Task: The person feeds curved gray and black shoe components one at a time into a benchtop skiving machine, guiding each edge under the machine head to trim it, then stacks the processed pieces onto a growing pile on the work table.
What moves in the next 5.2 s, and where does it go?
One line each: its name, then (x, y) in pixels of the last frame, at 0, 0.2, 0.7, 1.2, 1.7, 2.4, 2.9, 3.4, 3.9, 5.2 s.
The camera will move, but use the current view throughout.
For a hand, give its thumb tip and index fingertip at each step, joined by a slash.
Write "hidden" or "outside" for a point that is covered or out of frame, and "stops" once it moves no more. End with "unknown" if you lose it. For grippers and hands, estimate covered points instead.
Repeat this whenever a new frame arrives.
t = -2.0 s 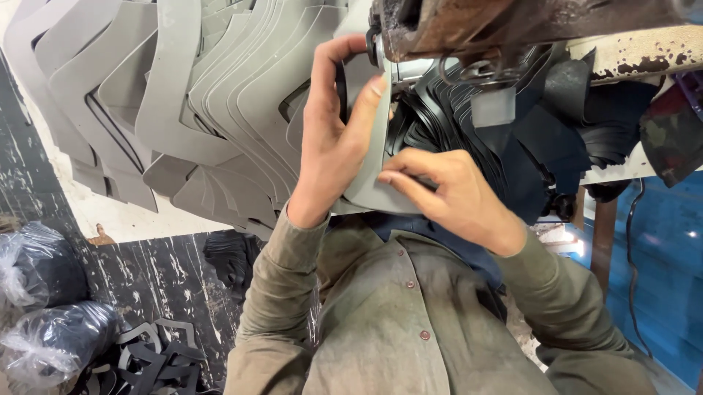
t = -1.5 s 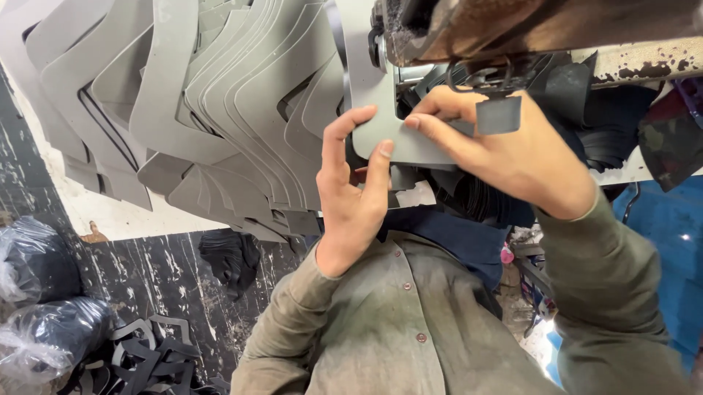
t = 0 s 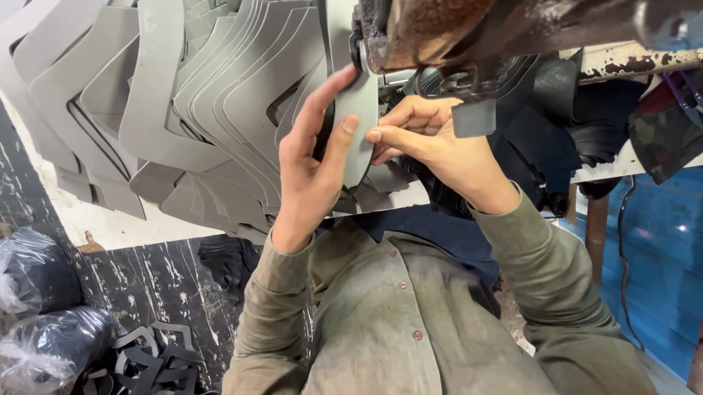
gray curved shoe piece: (356, 104) (351, 97) (336, 8) outside hidden hidden hidden hidden hidden hidden
black curved shoe piece: (326, 123) (324, 61) (311, 20) hidden hidden hidden hidden hidden hidden hidden
gray curved shoe piece: (239, 110) (239, 110) (239, 110) (239, 110) (236, 132) (215, 235) (343, 258) (361, 264) (358, 244) (380, 247)
black curved shoe piece: hidden hidden hidden hidden (493, 135) (483, 160) (322, 263) (349, 291) (343, 262) (381, 195)
left hand: (349, 117)/(339, 67) (352, 129)/(343, 77) (359, 73)/(353, 46) (342, 36)/(327, 4) (320, 135)/(294, 112) (192, 236)/(201, 225) (301, 185)/(323, 162) (304, 150)/(345, 130) (311, 145)/(342, 118) (362, 230)/(386, 234)
right hand: (382, 131)/(375, 132) (383, 121)/(376, 122) (385, 100)/(377, 98) (427, 86)/(436, 74) (476, 159)/(503, 157) (469, 183)/(475, 179) (362, 255)/(364, 247) (386, 259)/(385, 260) (380, 248)/(378, 239) (406, 220)/(397, 212)

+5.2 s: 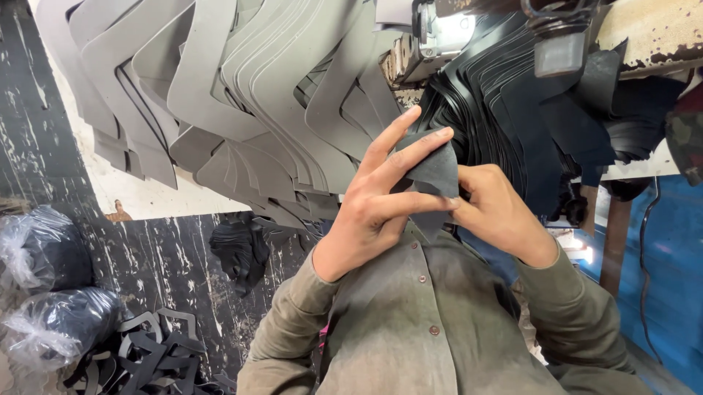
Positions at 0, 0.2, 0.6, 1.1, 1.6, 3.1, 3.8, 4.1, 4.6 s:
gray curved shoe piece: (431, 219) (431, 223) (426, 225) (401, 192) (386, 198) (335, 234) (334, 213) (332, 206) (366, 210)
black curved shoe piece: (434, 170) (435, 174) (433, 172) (421, 174) (410, 176) (368, 197) (377, 174) (366, 185) (395, 183)
left hand: (418, 198)/(446, 200) (425, 202)/(449, 204) (406, 202)/(441, 203) (397, 197)/(395, 166) (380, 194)/(383, 191) (322, 212)/(326, 205) (333, 202)/(332, 195) (332, 188)/(332, 183) (363, 193)/(366, 177)
right hand: (451, 201)/(441, 193) (445, 196)/(438, 190) (446, 201)/(442, 196) (421, 201)/(417, 194) (418, 209)/(416, 199) (388, 183)/(384, 190) (408, 157)/(404, 159) (422, 161)/(412, 144) (384, 209)/(388, 198)

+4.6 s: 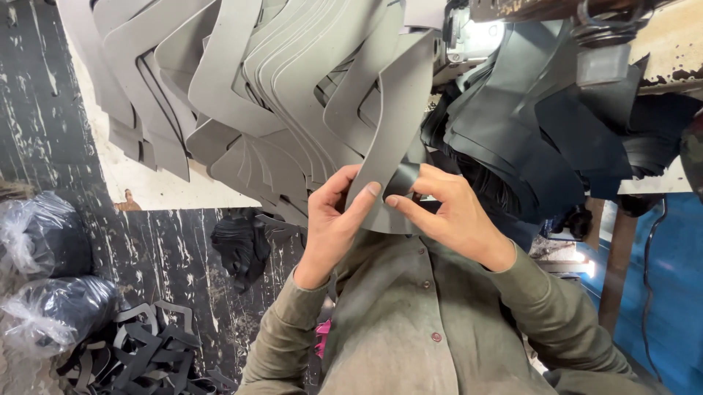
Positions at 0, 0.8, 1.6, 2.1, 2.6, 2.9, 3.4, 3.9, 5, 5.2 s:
gray curved shoe piece: (376, 203) (351, 197) (47, 222) (127, 188) (140, 171) stops
black curved shoe piece: (404, 179) (497, 169) (532, 155) (503, 170) (449, 162) (423, 146) (376, 241) (401, 220) (400, 64) (401, 77)
gray curved shoe piece: (212, 97) (212, 97) (212, 97) (212, 97) (218, 105) (166, 177) (389, 224) (414, 215) (393, 175) (399, 173)
left hand: (372, 187)/(376, 172) (342, 172)/(356, 153) (20, 201)/(19, 191) (111, 146)/(90, 138) (195, 90)/(173, 97) (153, 170)/(158, 169) (355, 146)/(379, 129) (406, 102)/(428, 81) (431, 59)/(425, 29) (437, 75)/(430, 27)
right hand: (393, 203)/(397, 193) (514, 170)/(524, 191) (557, 170)/(549, 183) (527, 166)/(521, 183) (462, 171)/(463, 175) (444, 159)/(441, 157) (411, 211)/(412, 207) (434, 212)/(429, 214) (409, 170)/(409, 171) (420, 165)/(421, 166)

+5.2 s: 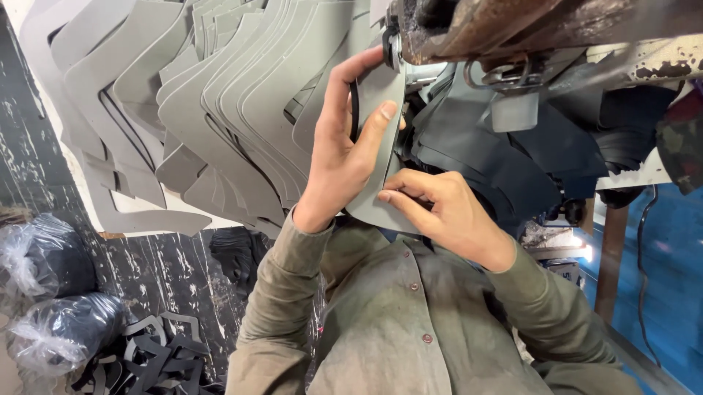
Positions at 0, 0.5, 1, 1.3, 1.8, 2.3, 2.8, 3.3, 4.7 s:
black curved shoe piece: (355, 110) (358, 127) (364, 134) (365, 97) (366, 96) (348, 121) hidden hidden hidden
gray curved shoe piece: (371, 197) (385, 171) (391, 114) (403, 94) (393, 86) (383, 94) (378, 65) (354, 20) hidden
gray curved shoe piece: (253, 110) (253, 110) (253, 110) (253, 110) (253, 110) (253, 110) (253, 110) (253, 110) (335, 239)
black curved shoe piece: hidden hidden hidden hidden hidden hidden hidden (497, 148) (318, 246)
left hand: (391, 107)/(377, 59) (392, 113)/(377, 67) (395, 127)/(376, 93) (390, 90)/(375, 48) (384, 83)/(376, 48) (376, 106)/(373, 62) (382, 83)/(378, 45) (354, 66)/(326, 31) (308, 195)/(319, 186)
right hand: (385, 197)/(389, 196) (407, 161)/(405, 159) (435, 112)/(442, 100) (440, 97)/(456, 89) (412, 136)/(404, 134) (409, 125)/(400, 125) (409, 102)/(395, 104) (487, 161)/(516, 124) (362, 226)/(364, 223)

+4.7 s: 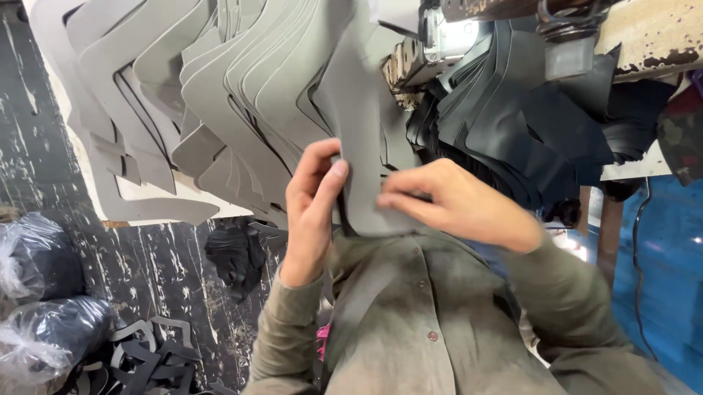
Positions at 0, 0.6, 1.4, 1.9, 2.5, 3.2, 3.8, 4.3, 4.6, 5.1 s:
gray curved shoe piece: (366, 203) (413, 207) (381, 186) (396, 168) (420, 112) (433, 64) (415, 56) (413, 60) (407, 66) (404, 22)
black curved shoe piece: (345, 214) (390, 220) (374, 93) (385, 81) (394, 128) (388, 41) (388, 84) (378, 99) (373, 102) hidden
left hand: (338, 163)/(347, 155) (396, 104)/(412, 78) (410, 76)/(413, 43) (429, 74)/(423, 18) (426, 104)/(411, 64) (408, 38)/(403, 4) (423, 63)/(404, 18) (413, 86)/(407, 27) (404, 92)/(402, 39) (410, 38)/(408, 20)
right hand: (389, 194)/(390, 192) (430, 212)/(421, 210) (393, 191)/(392, 191) (413, 169)/(409, 169) (449, 111)/(443, 106) (461, 81)/(462, 79) (432, 123)/(424, 120) (427, 124)/(414, 120) (426, 112)/(413, 112) (435, 72)/(422, 73)

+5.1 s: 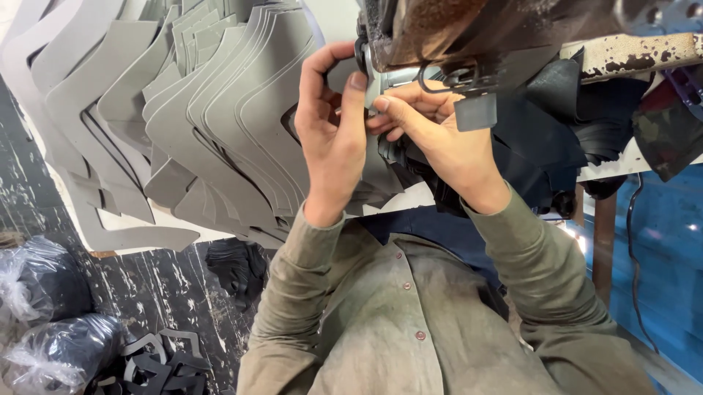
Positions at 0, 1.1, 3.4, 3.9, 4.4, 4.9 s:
gray curved shoe piece: (349, 60) (297, 25) (374, 101) (374, 93) (367, 88) (340, 23)
black curved shoe piece: hidden (471, 138) (502, 131) (502, 131) (502, 131) (476, 133)
left hand: (358, 75)/(353, 57) (312, 50)/outside (369, 90)/(362, 40) (373, 110)/(363, 48) (363, 101)/(354, 45) (353, 46)/(344, 5)
right hand: (388, 104)/(377, 104) (499, 139)/(503, 135) unknown

